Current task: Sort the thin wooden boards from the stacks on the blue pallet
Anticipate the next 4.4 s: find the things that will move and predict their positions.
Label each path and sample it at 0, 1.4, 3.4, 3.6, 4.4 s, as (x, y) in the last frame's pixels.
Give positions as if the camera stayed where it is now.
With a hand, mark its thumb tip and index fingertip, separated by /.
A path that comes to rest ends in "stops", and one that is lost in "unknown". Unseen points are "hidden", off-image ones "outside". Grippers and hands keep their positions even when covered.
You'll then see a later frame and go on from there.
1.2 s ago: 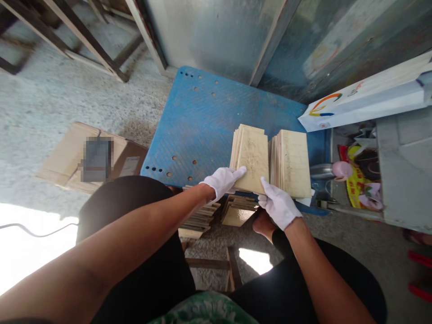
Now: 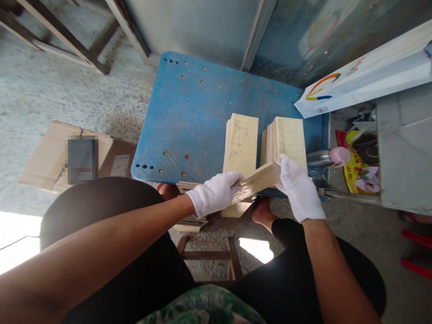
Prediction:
thin pale wooden board: (255, 182) (226, 215) (231, 210) stops
left hand: (237, 187)/(239, 185) (218, 202)/(225, 194) (241, 168)/(240, 168) (248, 167)/(246, 170) (223, 124)/(232, 130)
right hand: (285, 165)/(277, 158) (238, 213)/(236, 210) (275, 158)/(258, 159) unknown

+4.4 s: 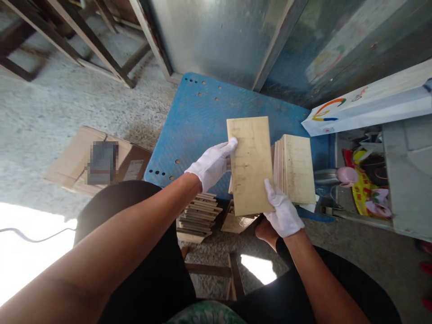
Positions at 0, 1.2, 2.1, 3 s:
thin pale wooden board: (251, 166) (259, 217) (229, 230) (224, 237)
left hand: (238, 140)/(245, 145) (253, 223)/(255, 217) (237, 215)/(240, 210) (234, 214)/(235, 203)
right hand: (265, 182)/(259, 177) (272, 218)/(275, 217) (240, 231)/(244, 227) (257, 214)/(250, 213)

